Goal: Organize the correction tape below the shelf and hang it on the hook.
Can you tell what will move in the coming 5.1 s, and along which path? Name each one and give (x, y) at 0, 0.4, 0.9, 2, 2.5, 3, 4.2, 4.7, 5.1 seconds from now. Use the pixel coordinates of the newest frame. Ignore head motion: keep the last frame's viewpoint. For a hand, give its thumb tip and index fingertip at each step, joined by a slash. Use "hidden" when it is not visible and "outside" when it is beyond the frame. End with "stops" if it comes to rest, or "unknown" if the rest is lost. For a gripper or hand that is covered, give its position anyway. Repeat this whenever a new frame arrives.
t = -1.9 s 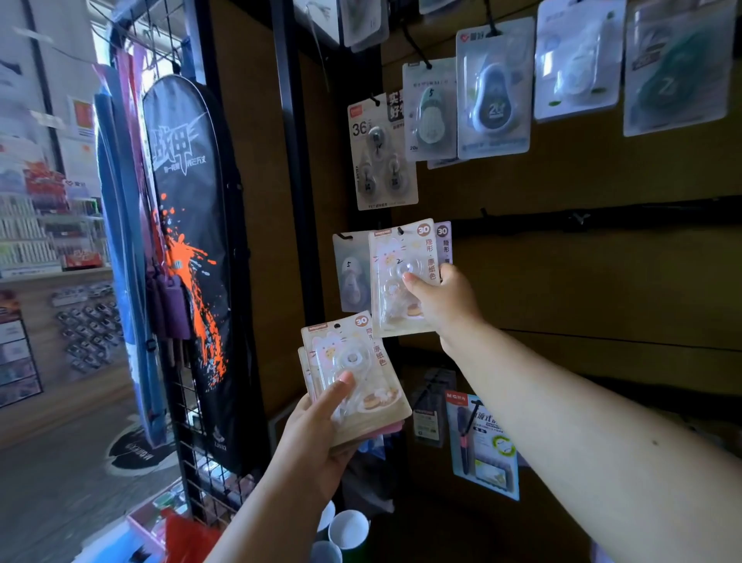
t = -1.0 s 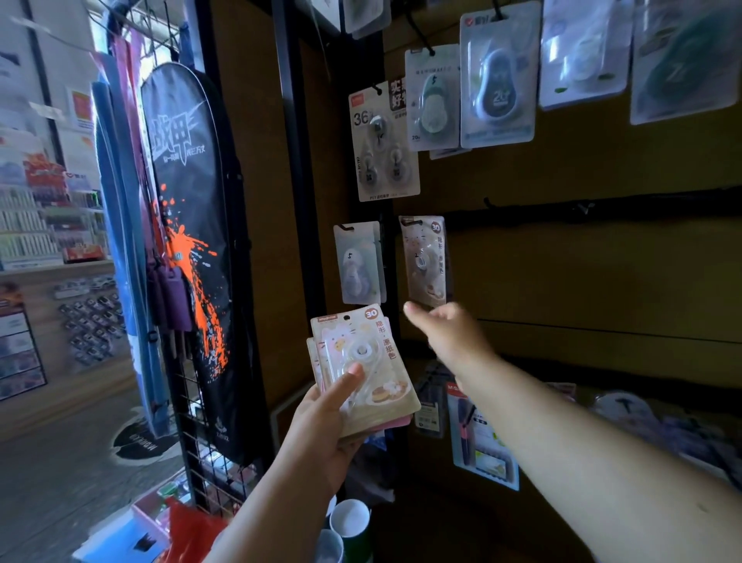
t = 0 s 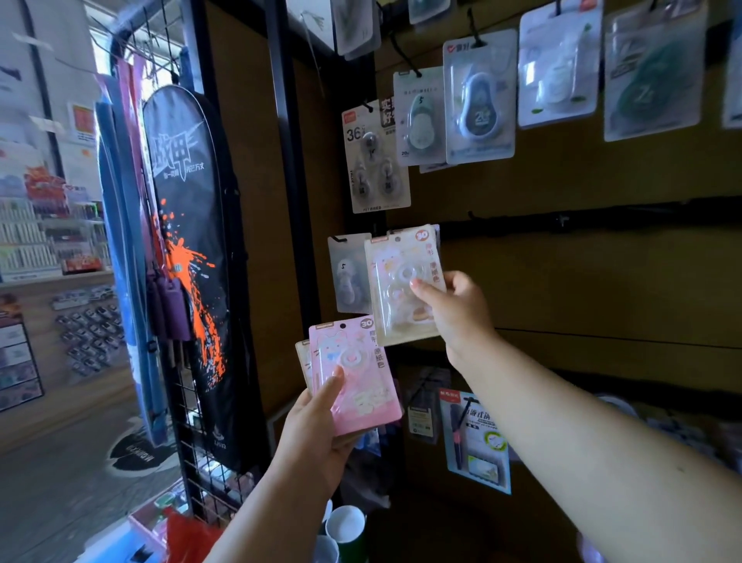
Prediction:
cream 30m correction tape pack: (407, 286) (391, 277) (397, 278) (415, 273) hidden hidden hidden hidden hidden
pink 30m correction tape pack: (354, 376) (348, 380) (345, 383) (377, 361) (398, 276) (407, 276) (423, 263) hidden hidden
cream 30m correction tape pack: (319, 383) (313, 386) (310, 390) (330, 377) (351, 383) (349, 387) (394, 291) (397, 277) (402, 275)
left hand: (346, 368)/(349, 365) (338, 373)/(343, 367) (334, 376)/(341, 371) (341, 364)/(355, 366) (338, 374)/(351, 373) (336, 379)/(349, 372) (355, 391)/(359, 409) (353, 410)/(355, 426) (354, 417)/(356, 429)
right hand: (411, 280)/(421, 279) (398, 273)/(412, 269) (402, 272)/(418, 275) (383, 337)/(387, 350) (405, 255)/(411, 266) (409, 260)/(425, 272) (397, 283)/(399, 282) (400, 270)/(403, 271) (401, 266)/(412, 271)

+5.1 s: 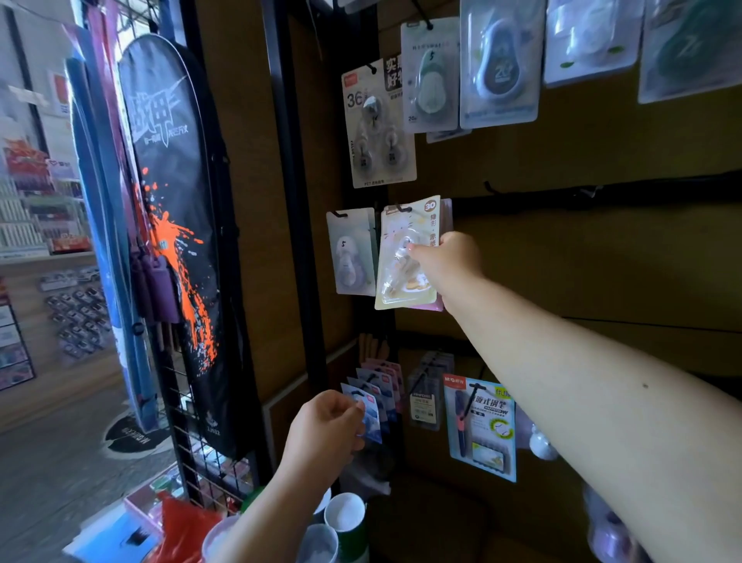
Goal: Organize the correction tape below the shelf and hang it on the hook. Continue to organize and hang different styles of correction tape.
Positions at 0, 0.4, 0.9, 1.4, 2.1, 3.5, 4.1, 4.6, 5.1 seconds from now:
left hand: (356, 405)/(358, 417) (356, 416)/(362, 421) (418, 513)/(425, 528) outside outside outside outside outside outside
right hand: (407, 243)/(419, 249) (425, 287)/(436, 302) (484, 459)/(496, 485) outside outside outside outside outside outside

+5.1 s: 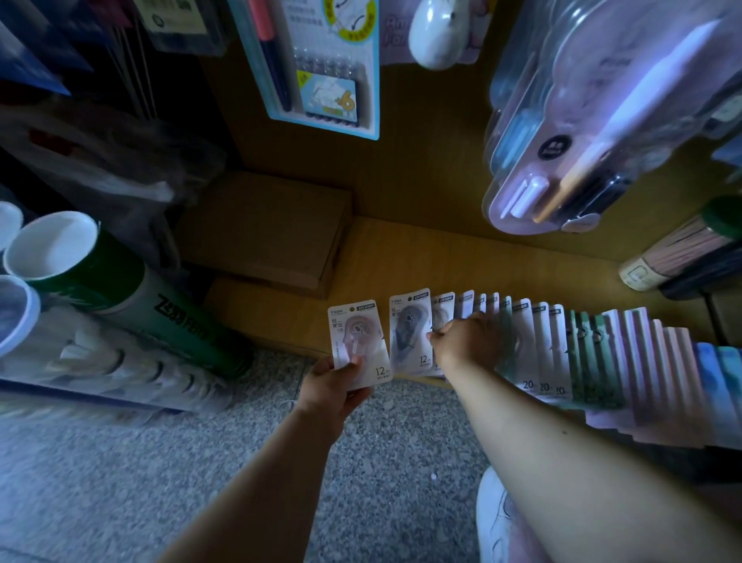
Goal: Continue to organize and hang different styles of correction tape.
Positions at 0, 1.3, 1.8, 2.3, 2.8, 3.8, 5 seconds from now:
pink 12m correction tape on white card: (359, 344) (350, 345) (351, 342) (348, 345) (331, 346) (296, 358) hidden
blue 12m correction tape on white card: (410, 332) (377, 329) (372, 331) (370, 336) (350, 338) (323, 356) hidden
orange 12m correction tape on white card: (441, 327) (441, 327) (428, 336) (429, 339) (417, 331) (394, 328) hidden
left hand: (359, 357)/(358, 351) (344, 353)/(361, 342) (367, 346)/(363, 341) (366, 349)/(362, 343) (348, 356)/(341, 348) (380, 419)/(356, 343) unknown
right hand: (422, 330)/(444, 333) (396, 346)/(406, 350) (433, 305)/(444, 318) (446, 288)/(468, 292) (432, 276)/(441, 281) (440, 231)/(430, 248) unknown

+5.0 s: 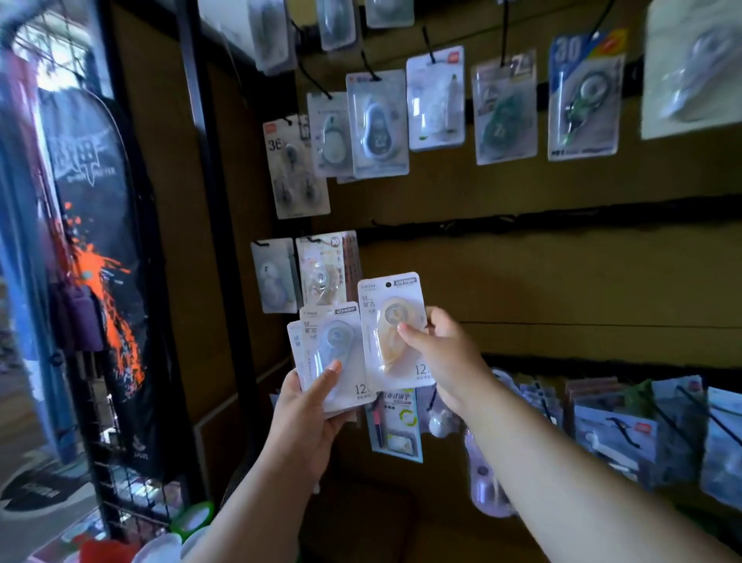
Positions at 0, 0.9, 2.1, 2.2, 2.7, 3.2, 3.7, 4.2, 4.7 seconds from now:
pink 12m correction tape on white card: (308, 364) (301, 353) (337, 346) (337, 346) (332, 349) (341, 346) (360, 311) (374, 259) (379, 261)
blue 12m correction tape on white card: (337, 356) (326, 344) (377, 262) (376, 258) (379, 263) (384, 259) (384, 259) hidden hidden
orange 12m correction tape on white card: (395, 332) (385, 262) hidden hidden hidden hidden hidden hidden hidden
left hand: (340, 365)/(338, 351) (330, 354)/(330, 344) (336, 343)/(338, 336) (336, 343)/(338, 336) (332, 345)/(334, 338) (328, 343)/(339, 334) (339, 341)/(354, 344) (336, 349)/(350, 352) (337, 353)/(346, 358)
right hand: (395, 325)/(398, 317) (388, 253)/(403, 258) (380, 258)/(394, 257) (379, 253)/(394, 253) (383, 255)/(397, 260) (355, 306)/(370, 331) (352, 309)/(366, 318) (373, 256)/(376, 260) (378, 258)/(385, 265)

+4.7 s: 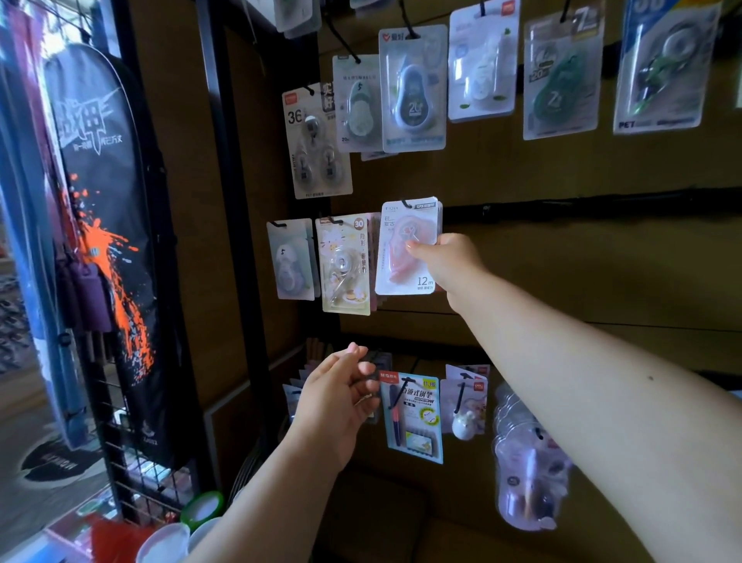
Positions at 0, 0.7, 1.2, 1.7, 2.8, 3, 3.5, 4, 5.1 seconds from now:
left hand: (359, 346)/(370, 353) (355, 367)/(360, 368) (380, 448)/(385, 448) (430, 545)/(435, 550) outside outside outside outside outside
right hand: (407, 242)/(414, 251) (427, 274)/(434, 289) (431, 374)/(437, 400) (476, 549)/outside outside outside outside outside outside

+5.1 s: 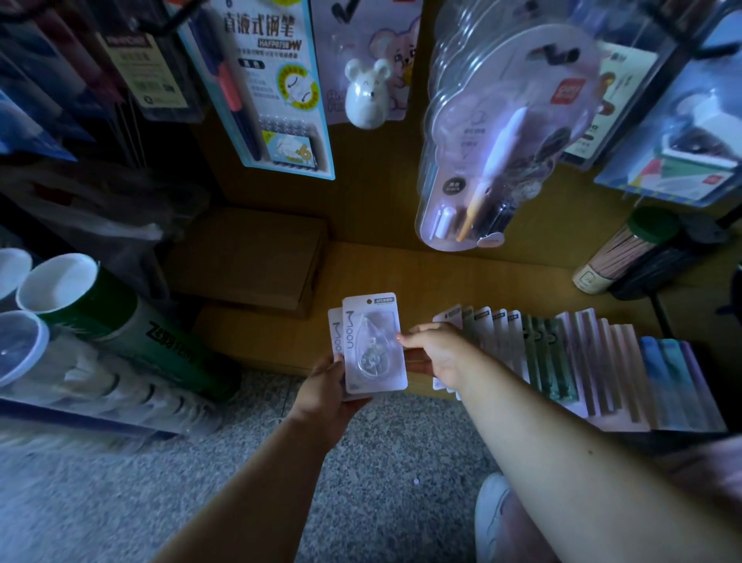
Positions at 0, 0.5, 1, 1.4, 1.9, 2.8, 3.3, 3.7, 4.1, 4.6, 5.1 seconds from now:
lavender Moon correction tape pack: (374, 342) (370, 349) (369, 357) (357, 355) (343, 346) hidden hidden hidden hidden hidden hidden
pink Moon correction tape pack: (448, 342) (448, 342) (446, 343) (412, 311) (394, 321) (370, 345) (367, 349) (353, 368) (319, 437) hidden hidden
mint green Moon correction tape pack: (467, 342) (467, 342) (467, 342) (467, 342) (467, 342) (462, 349) (453, 339) (425, 327) (417, 544) hidden hidden
left hand: (341, 353)/(356, 341) (373, 356)/(368, 344) (372, 361)/(368, 349) (367, 358)/(354, 346) (350, 350)/(335, 343) (378, 354)/(369, 337) (376, 360)/(368, 346) (366, 362)/(345, 343) (356, 361)/(352, 341) (325, 395)/(316, 324) unknown
right hand: (384, 343)/(396, 339) (418, 319)/(424, 327) (469, 341)/(467, 349) (428, 309)/(435, 312) (416, 316)/(418, 318) (458, 323)/(466, 330) (470, 337)/(472, 348) (435, 306)/(442, 316) (399, 321)/(405, 343) (349, 345)/(351, 340) unknown

